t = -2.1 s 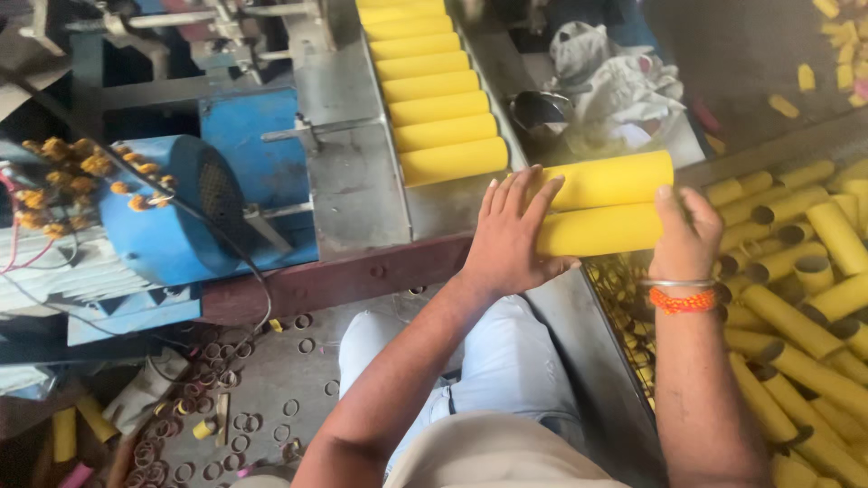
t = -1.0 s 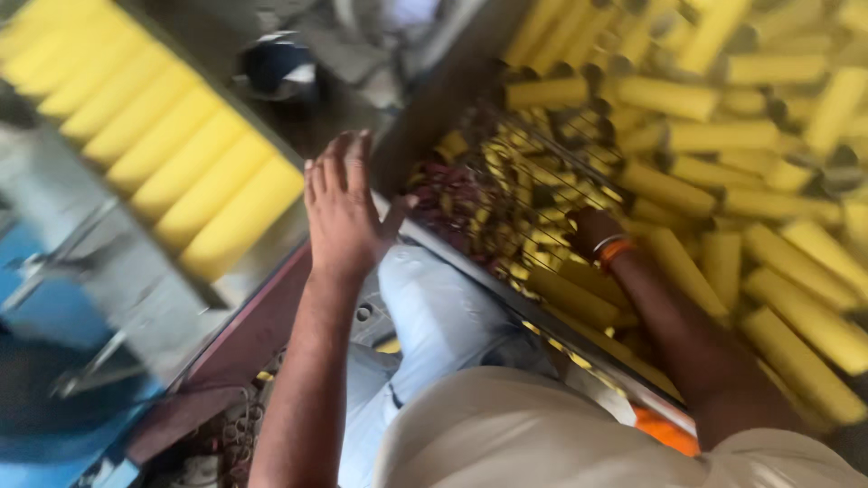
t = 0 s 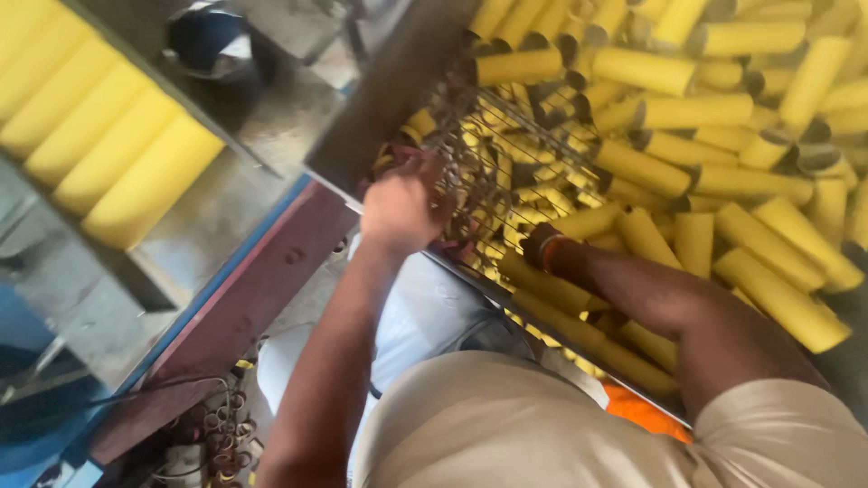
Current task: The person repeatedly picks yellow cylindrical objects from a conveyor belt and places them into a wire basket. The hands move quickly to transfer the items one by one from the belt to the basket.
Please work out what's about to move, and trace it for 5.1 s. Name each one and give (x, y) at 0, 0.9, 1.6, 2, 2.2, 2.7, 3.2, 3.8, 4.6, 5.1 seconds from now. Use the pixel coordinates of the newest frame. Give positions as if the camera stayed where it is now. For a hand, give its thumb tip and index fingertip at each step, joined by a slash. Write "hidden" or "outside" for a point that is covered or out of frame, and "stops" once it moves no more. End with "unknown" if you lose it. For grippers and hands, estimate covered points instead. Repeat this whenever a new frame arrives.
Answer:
yellow cardboard tube: (576, 226) (416, 60) (172, 109) (195, 186) (172, 197) (85, 140) (85, 140) (85, 140) (85, 140) hidden
yellow cardboard tube: (590, 253) (439, 137) (211, 189) (225, 216) (202, 231) (117, 172) (117, 172) (117, 172) (117, 172) hidden
yellow cardboard tube: hidden hidden hidden hidden hidden hidden hidden (550, 154) (158, 161) (94, 142)
yellow cardboard tube: hidden hidden hidden hidden hidden hidden hidden (576, 186) (202, 186) (129, 174)
left hand: (453, 198)/(430, 156) (403, 247)/(403, 236) (252, 252)/(112, 215) (271, 226)/(184, 165) (286, 209)/(191, 152) (413, 205)/(396, 157) (416, 193)/(400, 155) (452, 200)/(439, 152) (224, 211)/(164, 179) (342, 183)/(319, 145)
right hand: (530, 258)/(528, 251) (522, 31)/(525, 5) (277, 34)/outside (247, 129)/(235, 123) (423, 107)/(419, 98) (514, 234)/(509, 221) (539, 220)/(519, 204) (586, 131)/(571, 120) (241, 119)/(228, 110) (567, 199)/(564, 180)

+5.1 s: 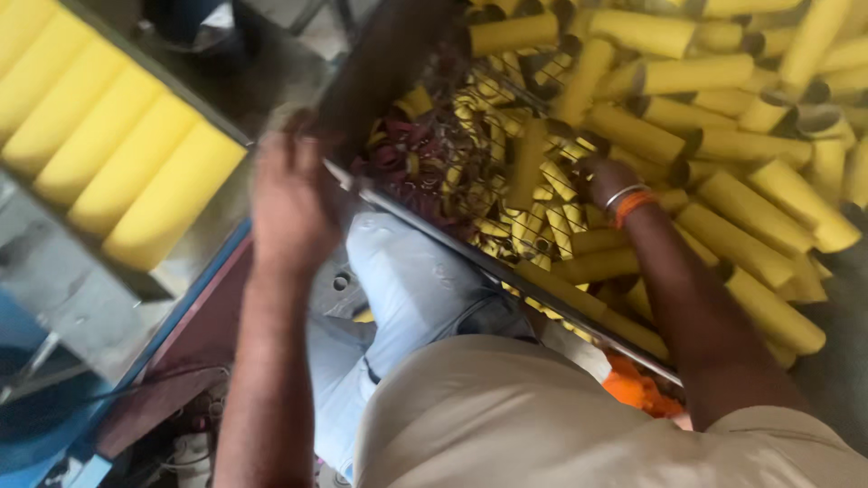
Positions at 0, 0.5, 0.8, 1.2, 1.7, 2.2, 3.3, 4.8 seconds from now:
yellow cardboard tube: hidden hidden hidden hidden (465, 20) (172, 156) (95, 128) (95, 128)
yellow cardboard tube: hidden hidden hidden hidden (490, 97) (208, 184) (130, 159) (130, 159)
yellow cardboard tube: hidden hidden hidden hidden hidden hidden (464, 97) (164, 149)
left hand: (356, 174)/(332, 135) (444, 180)/(440, 149) (450, 188)/(437, 160) (477, 188)/(457, 156) (380, 221)/(350, 186) (239, 211)/(94, 129) (440, 177)/(418, 141) (254, 199)/(170, 156)
right hand: (578, 183)/(575, 164) (561, 226)/(567, 215) (572, 191)/(583, 179) (621, 198)/(616, 183) (551, 44)/(548, 5) (235, 113)/(211, 108) (474, 152)/(477, 96) (196, 109)/(178, 94)

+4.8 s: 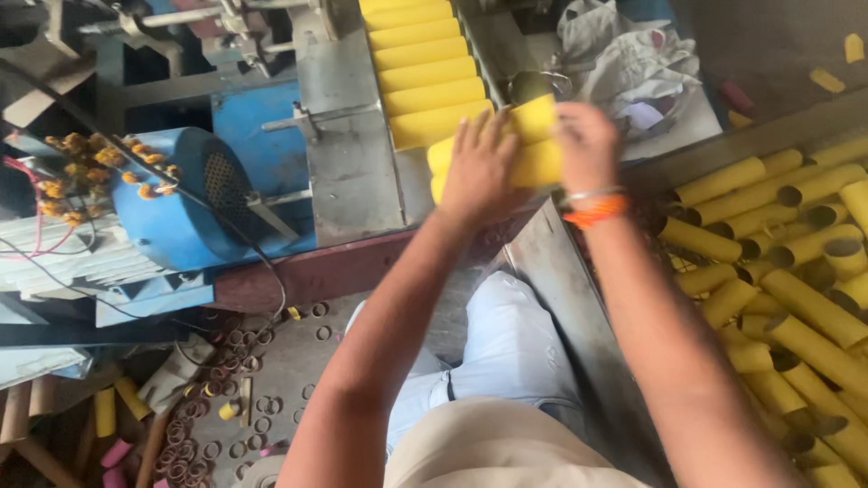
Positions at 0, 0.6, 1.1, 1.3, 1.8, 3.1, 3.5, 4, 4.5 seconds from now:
yellow cardboard tube: (492, 133) (448, 118) (448, 118) (448, 118) (448, 118) (448, 118) (448, 118) hidden hidden
yellow cardboard tube: (499, 171) (454, 146) (454, 146) (454, 146) (454, 146) (454, 146) hidden hidden hidden
yellow cardboard tube: hidden hidden (715, 294) (715, 294) (750, 348) (451, 170) (457, 115) stops
yellow cardboard tube: hidden hidden (691, 269) (691, 269) (713, 344) (565, 219) (477, 195) (458, 136) (458, 136)
left hand: (530, 192)/(518, 137) (490, 191)/(488, 158) (635, 262)/(636, 239) (638, 260)/(625, 241) (637, 257)/(631, 236) (515, 187)/(495, 139) (504, 216)/(516, 165) (615, 257)/(624, 211) (623, 269)/(621, 237)
right hand: (553, 125)/(552, 113) (708, 268)/(708, 265) (658, 317)/(675, 280) (662, 311)/(654, 281) (663, 278)/(659, 271) (628, 197)/(627, 184) (655, 209)/(650, 200) (657, 338)/(660, 328) (665, 297)/(674, 274)

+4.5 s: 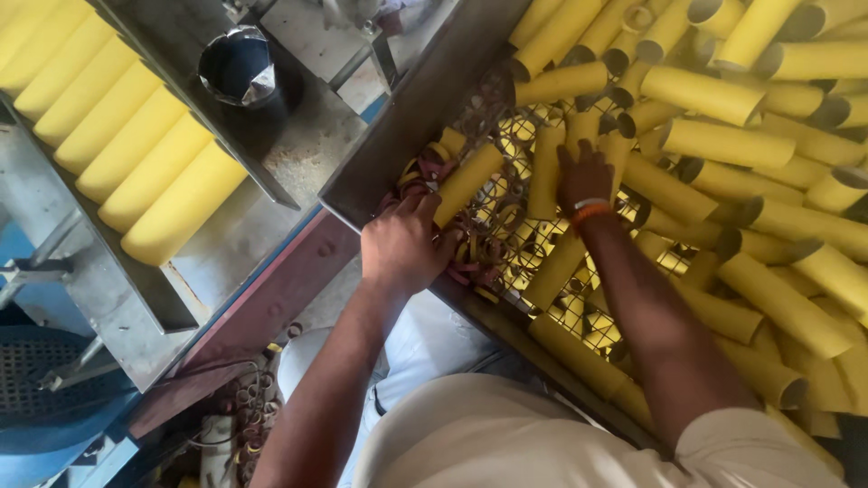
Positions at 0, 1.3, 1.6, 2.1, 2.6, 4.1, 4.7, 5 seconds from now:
yellow cardboard tube: (610, 165) (448, 157) (204, 213) (159, 209) (159, 209) (159, 209) (159, 209) hidden
yellow cardboard tube: (580, 152) (480, 223) (240, 248) (188, 242) (188, 242) (188, 242) (188, 242) hidden
yellow cardboard tube: hidden hidden hidden hidden hidden (253, 194) (156, 186) (156, 186)
yellow cardboard tube: (467, 184) (467, 184) (467, 184) (467, 184) (501, 217) (279, 261) (186, 219) (186, 219)
left hand: (456, 235)/(437, 200) (426, 291)/(353, 208) (286, 251)/(212, 206) (296, 246)/(242, 213) (474, 254)/(463, 213) (299, 320)/(175, 289) (329, 273)/(232, 207) (464, 269)/(442, 199)
right hand: (564, 177)/(561, 147) (597, 113)/(593, 77) (238, 173)/(215, 154) (520, 150)/(518, 139) (511, 200)/(527, 165) (312, 160)/(291, 125) (524, 169)/(522, 155) (585, 244)/(588, 239)

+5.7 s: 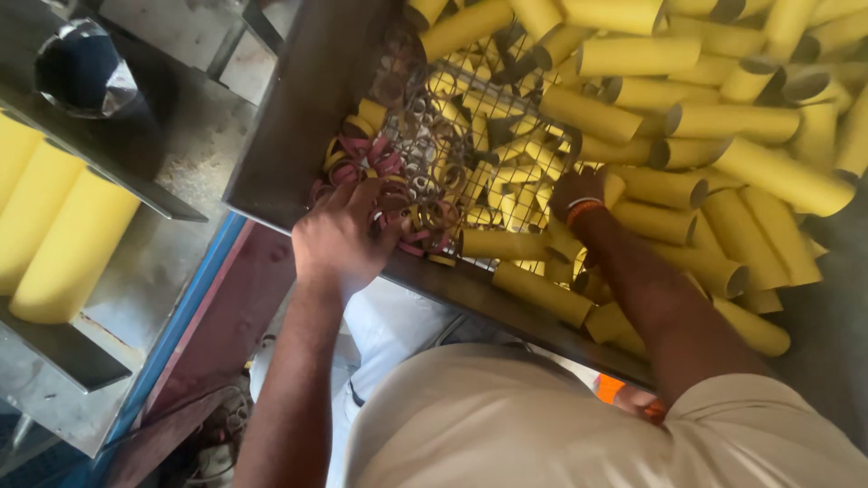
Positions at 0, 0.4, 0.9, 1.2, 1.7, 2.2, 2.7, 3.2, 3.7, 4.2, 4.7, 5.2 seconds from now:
yellow cardboard tube: (601, 197) (569, 170) (500, 112) (226, 121) (130, 236) (48, 236) (48, 236) (48, 236) (48, 236) (48, 236) hidden hidden
yellow cardboard tube: (570, 233) (578, 250) (540, 155) (291, 184) (175, 264) (94, 263) (94, 263) (94, 263) (94, 263) (94, 263) hidden hidden
yellow cardboard tube: hidden hidden hidden hidden hidden hidden hidden (602, 116) (368, 97) (48, 278) (105, 246) outside
yellow cardboard tube: hidden hidden hidden hidden hidden hidden hidden (568, 132) (389, 168) (111, 330) (152, 275) (41, 265)
left hand: (396, 218)/(380, 184) (416, 213)/(392, 172) (405, 257)/(382, 206) (239, 330)/(137, 309) (222, 285)/(84, 232) (403, 235)/(372, 177) (400, 219)/(373, 191) (397, 219)/(371, 193) (370, 271)/(311, 222) (190, 337)/(40, 347) (223, 267)/(112, 223) outside
right hand: (552, 200)/(562, 190) (563, 216)/(567, 194) (571, 70)/(570, 55) (312, 73)/(297, 44) (203, 152)/(210, 139) (523, 157)/(524, 147) (495, 208)/(493, 205) (612, 126)/(626, 115) (483, 75)/(490, 14) (165, 168)/(112, 125) (348, 128)/(338, 116) (527, 169)/(531, 136)

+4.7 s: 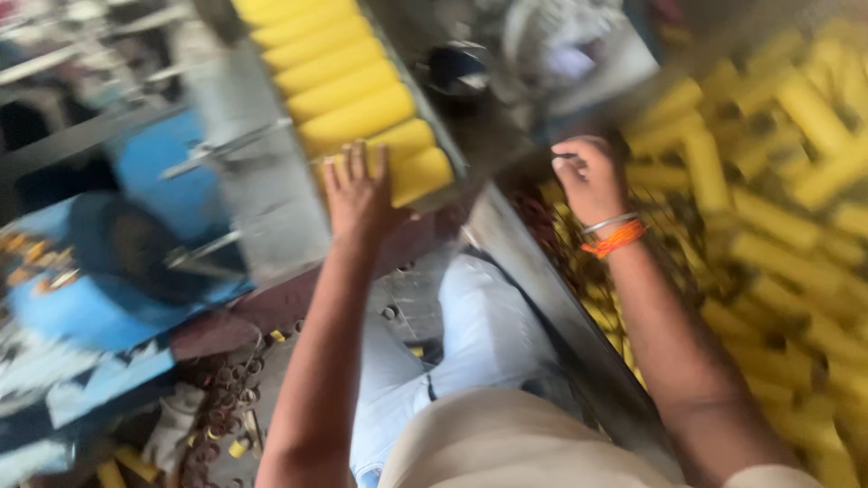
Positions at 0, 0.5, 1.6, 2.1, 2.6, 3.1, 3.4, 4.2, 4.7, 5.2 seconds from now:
yellow cardboard tube: (373, 149) (325, 104) (325, 104) (325, 104) (325, 104) hidden hidden hidden hidden hidden
yellow cardboard tube: (392, 182) (343, 136) (343, 136) (343, 136) (343, 136) hidden hidden hidden hidden hidden
yellow cardboard tube: hidden hidden hidden (523, 98) (362, 148) (322, 134) stops
yellow cardboard tube: hidden hidden hidden (533, 158) (383, 184) (338, 165) stops
yellow cardboard tube: hidden hidden hidden hidden hidden (584, 271) (578, 266) (567, 249) (616, 141) (459, 108)
yellow cardboard tube: hidden hidden hidden hidden hidden hidden hidden (572, 279) (625, 191) (460, 171)
left hand: (415, 209)/(384, 138) (687, 402)/(710, 369) (598, 448)/(622, 390) (486, 282)/(465, 277) (406, 210)/(367, 134) (513, 230)/(498, 160) (561, 251)/(557, 206) (569, 238)/(561, 217) (519, 250)/(507, 222) (414, 233)/(370, 182)
right hand: (560, 162)/(560, 151) (618, 274)/(631, 250) (597, 295)/(589, 288) (605, 101)/(613, 57) (413, 128)/(412, 112) (575, 302)/(574, 286) (604, 268)/(617, 253) (606, 258)/(607, 250) (701, 153)/(701, 126) (532, 87)/(531, 56)

